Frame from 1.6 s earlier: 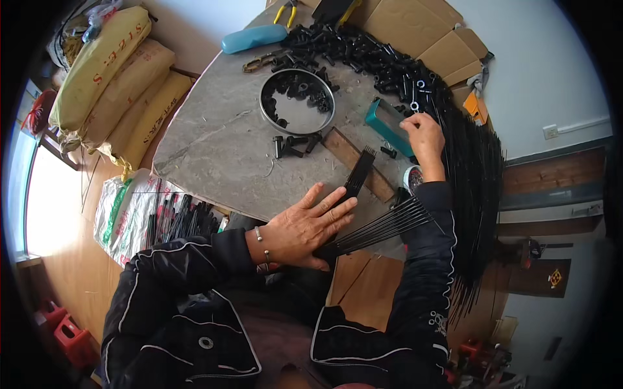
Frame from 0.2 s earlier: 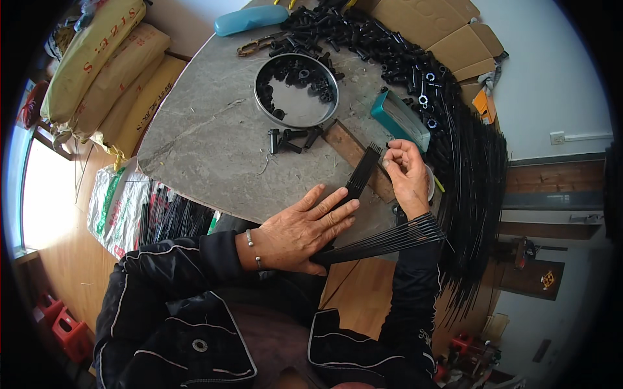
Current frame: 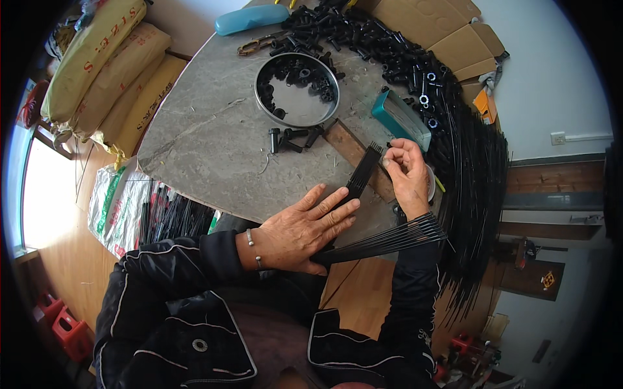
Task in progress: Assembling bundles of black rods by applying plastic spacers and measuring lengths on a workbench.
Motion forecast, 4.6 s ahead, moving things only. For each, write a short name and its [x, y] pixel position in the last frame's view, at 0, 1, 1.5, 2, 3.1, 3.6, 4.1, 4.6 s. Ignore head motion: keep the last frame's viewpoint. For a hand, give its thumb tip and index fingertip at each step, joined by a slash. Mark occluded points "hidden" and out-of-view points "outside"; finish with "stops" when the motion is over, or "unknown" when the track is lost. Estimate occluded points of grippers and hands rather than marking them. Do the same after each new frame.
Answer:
right hand: [386, 159]/[392, 142] [389, 159]/[396, 141] [387, 159]/[394, 140] [392, 157]/[397, 146] [392, 155]/[390, 148] [387, 155]/[389, 143] [392, 157]/[394, 149] [401, 120]/[404, 117]

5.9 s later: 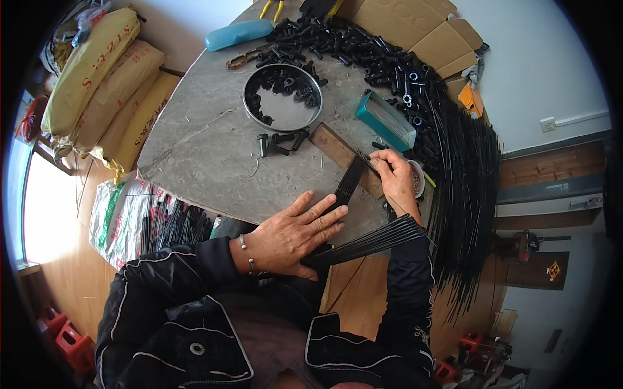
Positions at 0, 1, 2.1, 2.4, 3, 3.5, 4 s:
bundle of black rods: hidden hidden [348, 230] [328, 236] [279, 284] [354, 215] [271, 226]
right hand: [375, 160]/[374, 158] [373, 157]/[373, 152] [363, 182]/[352, 168] [340, 227]/[336, 204] [287, 297]/[288, 287] [286, 305]/[288, 286] [252, 288]/[251, 289]

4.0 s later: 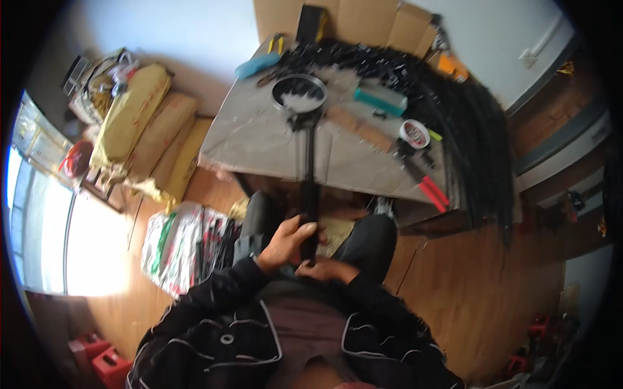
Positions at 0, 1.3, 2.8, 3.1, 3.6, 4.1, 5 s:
bundle of black rods: [309, 199] [332, 250] [346, 227] [355, 229] [346, 230] [349, 231] [338, 231]
left hand: [315, 226]/[323, 227] [348, 219]/[358, 219] [407, 89]/[404, 86] [405, 97]/[403, 90] [402, 91]/[401, 88] [350, 61]/[348, 57] [349, 184]/[356, 178]
right hand: [300, 271]/[300, 274] [379, 214]/[377, 211] [340, 221]/[330, 216] [348, 225]/[340, 219] [342, 223]/[332, 217] [346, 225]/[336, 219] [344, 217]/[332, 210]

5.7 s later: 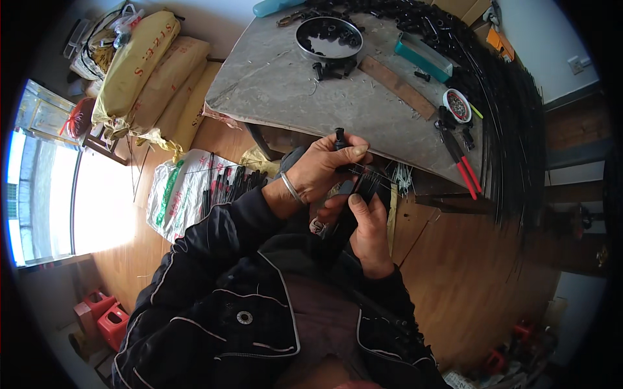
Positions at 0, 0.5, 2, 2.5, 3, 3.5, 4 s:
bundle of black rods: [348, 219] [343, 220] [341, 227] [345, 229] [345, 225] [341, 232] [340, 231]
black plastic sleeve: [340, 142] [336, 141] [329, 163] [325, 168] [365, 146] [369, 150] [366, 152]
thin metal wire: [375, 176] [375, 175] [356, 172] [360, 175] [371, 179] stops
left hand: [357, 148]/[361, 146] [359, 148]/[360, 146] [343, 178]/[344, 169] [347, 178]/[347, 175] [370, 140]/[382, 144] [369, 143]/[390, 142] [362, 145]/[383, 144]
right hand: [359, 192]/[343, 190] [351, 192]/[344, 187] [341, 200]/[337, 207] [342, 195]/[350, 175] [349, 193]/[352, 189] stops

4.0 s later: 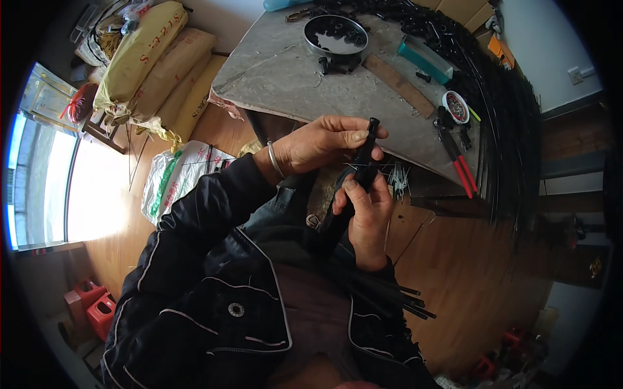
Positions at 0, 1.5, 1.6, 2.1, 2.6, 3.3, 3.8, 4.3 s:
bundle of black rods: [339, 220] [343, 219] [342, 219] [343, 217] [345, 213] [351, 223] [356, 218] [347, 185]
black plastic sleeve: [368, 142] [363, 139] [363, 139] [364, 138] [358, 142] [369, 155] [386, 148] [390, 133]
thin metal wire: [370, 165] [370, 163] [370, 164] [369, 163] [371, 171] hidden hidden [396, 169]
left hand: [365, 134]/[384, 136] [357, 130]/[373, 129] [357, 130]/[373, 129] [358, 130]/[372, 130] [355, 179]/[360, 155] [356, 187]/[367, 172] [362, 176]/[370, 147] [379, 159]/[378, 135]
right hand: [351, 181]/[352, 178] [348, 181]/[343, 176] [348, 181]/[343, 176] [350, 179]/[344, 175] [341, 187]/[346, 183] [354, 198]/[343, 185] [367, 183]/[360, 173] [372, 162]/[379, 146]

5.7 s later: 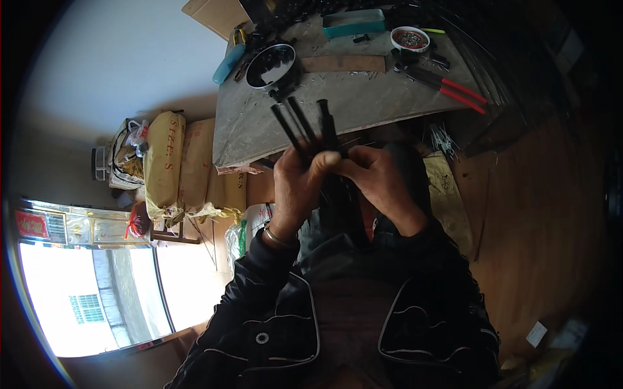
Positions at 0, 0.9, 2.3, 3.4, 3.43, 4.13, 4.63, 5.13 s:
bundle of black rods: [326, 180] [325, 182] [348, 176] [331, 173] [332, 172] [323, 167] [332, 170] [331, 170]
black plastic sleeve: [327, 124] [334, 137] [355, 123] [328, 128] [327, 129] [319, 118] [331, 119] [331, 120]
red-handled pliers: [440, 85] [440, 85] [440, 85] [440, 85] [440, 85] [446, 90] [397, 158] [392, 196]
left hand: [332, 153]/[330, 139] [334, 161]/[341, 152] [346, 132]/[376, 142] [327, 145]/[341, 129] [326, 147]/[339, 129] [321, 136]/[341, 145] [331, 138]/[350, 143] [329, 140]/[346, 147]
right hand: [331, 163]/[336, 169] [337, 175]/[350, 176] [349, 171]/[364, 159] [365, 144]/[362, 149] [369, 144]/[366, 149] [440, 102]/[446, 108] [409, 163]/[403, 149] [399, 225]/[396, 214]

